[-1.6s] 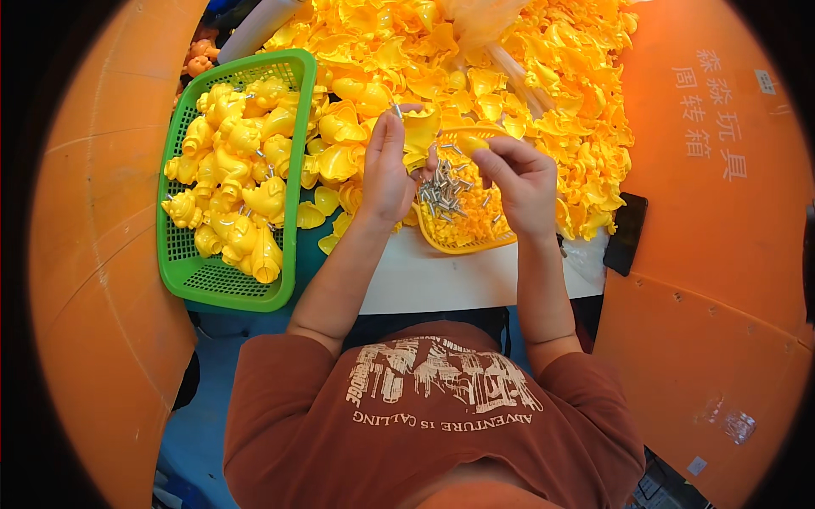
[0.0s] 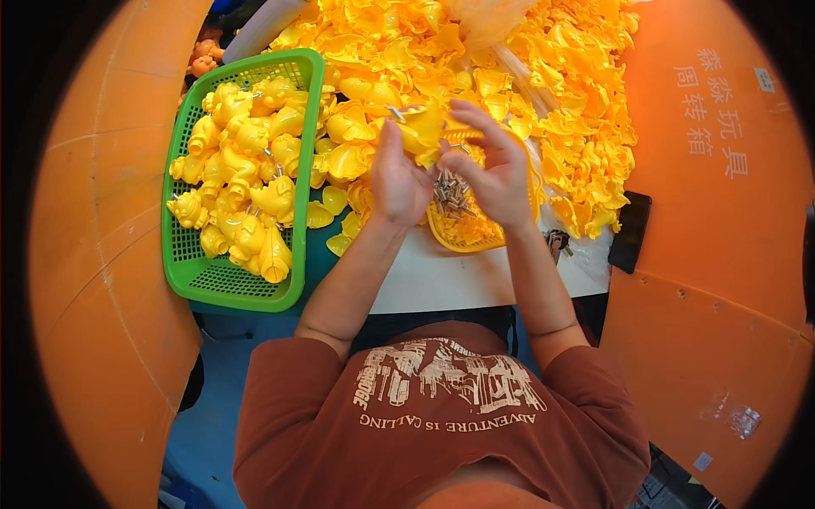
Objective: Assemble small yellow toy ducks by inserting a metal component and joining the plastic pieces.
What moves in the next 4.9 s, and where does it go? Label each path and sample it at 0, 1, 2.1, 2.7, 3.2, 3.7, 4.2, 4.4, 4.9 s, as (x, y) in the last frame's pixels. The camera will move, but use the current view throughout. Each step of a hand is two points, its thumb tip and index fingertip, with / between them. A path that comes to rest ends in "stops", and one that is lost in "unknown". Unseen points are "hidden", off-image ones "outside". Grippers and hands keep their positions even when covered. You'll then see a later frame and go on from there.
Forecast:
yellow duck body with metal pin: (422, 130) (432, 134) (422, 150) (438, 157) (435, 159) (430, 160) (432, 156) (443, 161) (443, 167)
left hand: (380, 120)/(418, 107) (386, 119)/(435, 118) (378, 131)/(424, 121) (397, 136)/(433, 125) (397, 139)/(427, 127) (393, 140)/(428, 129) (434, 156)/(432, 136) (452, 178)/(442, 146) (465, 187)/(444, 143)
right hand: (450, 145)/(461, 117) (476, 163)/(475, 157) (454, 143)/(457, 113) (448, 191)/(469, 145) (439, 198)/(458, 151) (429, 201)/(445, 156) (445, 191)/(450, 153) (479, 145)/(467, 129) (470, 143)/(459, 133)

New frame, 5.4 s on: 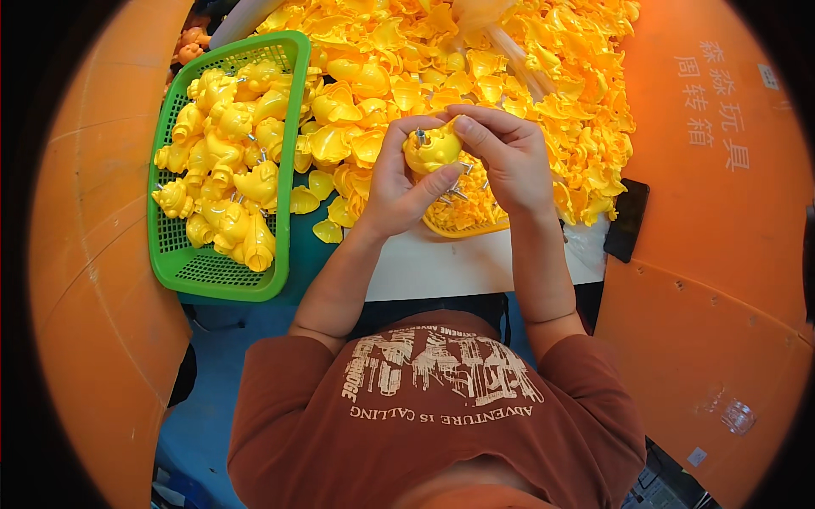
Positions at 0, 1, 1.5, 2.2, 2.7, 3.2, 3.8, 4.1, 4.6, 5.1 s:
yellow duck body with metal pin: (432, 149) (431, 143) (437, 145) (428, 136) (429, 132) (414, 141) (232, 96) hidden hidden hidden
yellow duck shell half: hidden hidden hidden hidden hidden hidden hidden hidden (467, 121) (429, 117)
left hand: (455, 171)/(437, 127) (437, 156)/(419, 104) (437, 159)/(427, 109) (415, 148)/(416, 111) (400, 123)/(422, 101) (387, 136)/(402, 109) (236, 111)/(276, 65) (382, 87)/(394, 73) (462, 128)/(454, 99) (415, 105)/(410, 91)
right hand: (464, 123)/(452, 111) (463, 129)/(448, 109) (471, 123)/(456, 110) (429, 153)/(434, 107) (447, 148)/(420, 148) (448, 139)/(420, 147) (514, 89)/(523, 74) (538, 65)/(541, 45) (481, 104)/(482, 91) (471, 150)/(466, 141)

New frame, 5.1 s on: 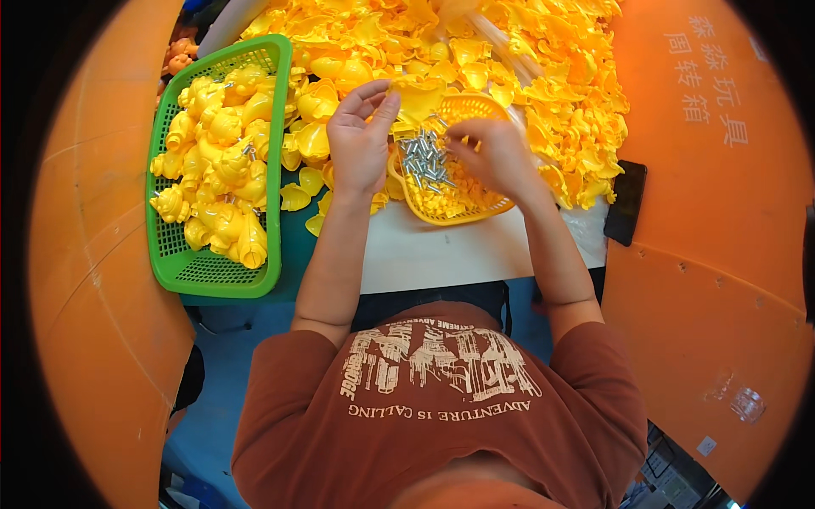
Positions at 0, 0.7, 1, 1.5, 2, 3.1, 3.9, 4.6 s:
yellow duck shell half: (413, 108) (427, 109) (425, 116) (435, 135) (438, 146) (421, 120) (435, 125) (422, 129)
small metal pin: hidden (444, 94) (436, 102) (442, 109) (442, 118) (405, 87) (423, 97) (414, 98)
left hand: (398, 97)/(393, 83) (413, 106)/(411, 91) (412, 109)/(410, 93) (422, 119)/(424, 108) (429, 127)/(430, 118) (404, 94)/(402, 96) (423, 105)/(419, 103) (401, 101)/(412, 112)
right hand: (460, 139)/(454, 130) (450, 101)/(444, 82) (442, 108)/(438, 95) (452, 114)/(442, 104) (451, 118)/(440, 112) (459, 134)/(459, 131) (462, 111)/(450, 92) (432, 114)/(434, 92)

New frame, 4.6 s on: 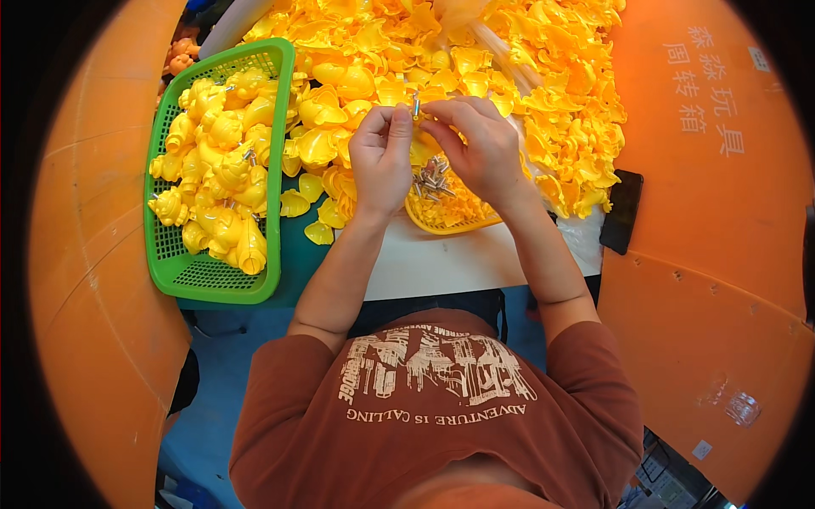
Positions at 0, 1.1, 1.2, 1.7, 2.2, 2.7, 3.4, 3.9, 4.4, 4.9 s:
yellow duck shell half: (423, 137) (383, 117) (390, 116) (415, 120) stops
small metal pin: (415, 106) (356, 98) (365, 98) (395, 102) (400, 102) (389, 102) (393, 99) stops
matching yellow duck shell half: hidden hidden (440, 64) (443, 121) (429, 123) (444, 109) (422, 114) (416, 123) stops
left hand: (403, 108)/(412, 120) (346, 104)/(371, 96) (351, 106)/(378, 95) (379, 108)/(415, 92) (374, 107)/(415, 91) (368, 104)/(404, 88) (374, 105)/(411, 87) stops
right hand: (433, 122)/(435, 101) (389, 68)/(401, 47) (418, 70)/(429, 53) (435, 137)/(439, 112) (424, 145)/(428, 119) (442, 124)/(450, 109) (436, 130)/(431, 123) (427, 139)/(425, 132) (429, 135)/(426, 127) (427, 143)/(425, 136)

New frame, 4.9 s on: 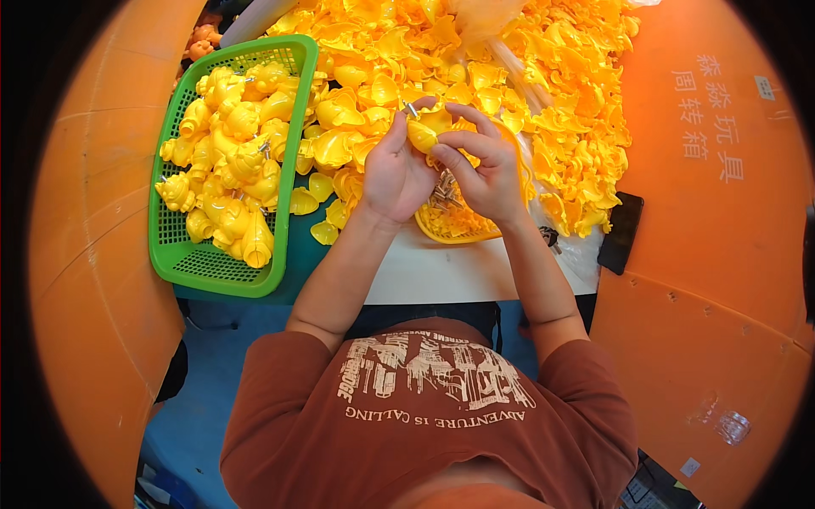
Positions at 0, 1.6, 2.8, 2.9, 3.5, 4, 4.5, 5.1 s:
yellow duck shell half: (425, 132) (428, 131) (433, 131) (433, 131) (433, 135) (453, 141) (451, 132) (440, 124)
small metal pin: (413, 111) (405, 105) (413, 114) (413, 114) (414, 116) (436, 119) (420, 113) (406, 112)
left hand: (394, 115)/(429, 101) (385, 111)/(435, 97) (393, 128)/(423, 111) (392, 127)/(422, 110) (408, 137)/(422, 113) (441, 145)/(445, 113) (416, 129)/(440, 107) (420, 125)/(431, 104)
right hand: (438, 153)/(437, 147) (454, 149)/(456, 125) (445, 164)/(453, 134) (446, 164)/(454, 134) (447, 166)/(452, 134) (475, 132)/(464, 111) (437, 170)/(442, 126) (443, 157)/(454, 117)

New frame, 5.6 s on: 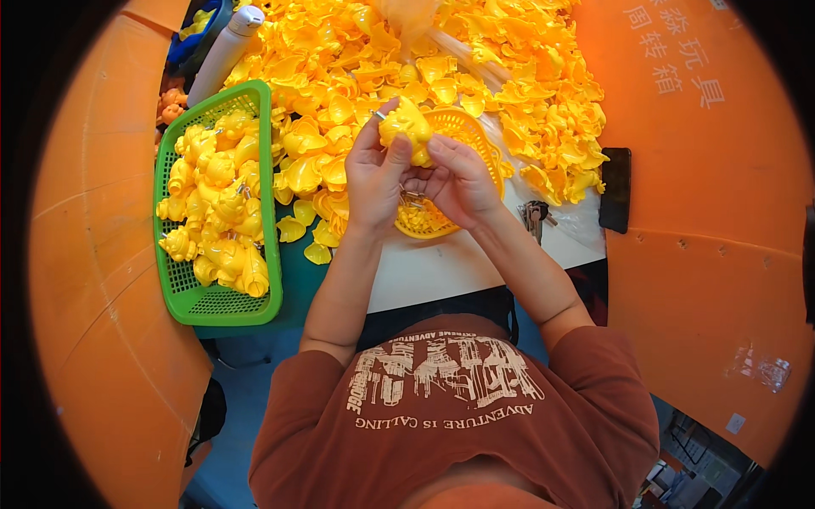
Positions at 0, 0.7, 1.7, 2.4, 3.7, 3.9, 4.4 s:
yellow duck shell half: hidden hidden (393, 152) (396, 130) (385, 136) (403, 140) (411, 149)
left hand: (398, 131)/(394, 104) (372, 109)/(368, 98) (393, 129)/(382, 117) (394, 135)/(375, 133) (388, 134)/(371, 138) (378, 127)/(389, 123) (402, 141)/(415, 129)
right hand: (436, 139)/(405, 137) (480, 63)/(485, 40) (458, 154)/(455, 151) (420, 133)/(424, 120) (415, 134)/(406, 120) (433, 128)/(422, 115) (431, 137)/(424, 128)

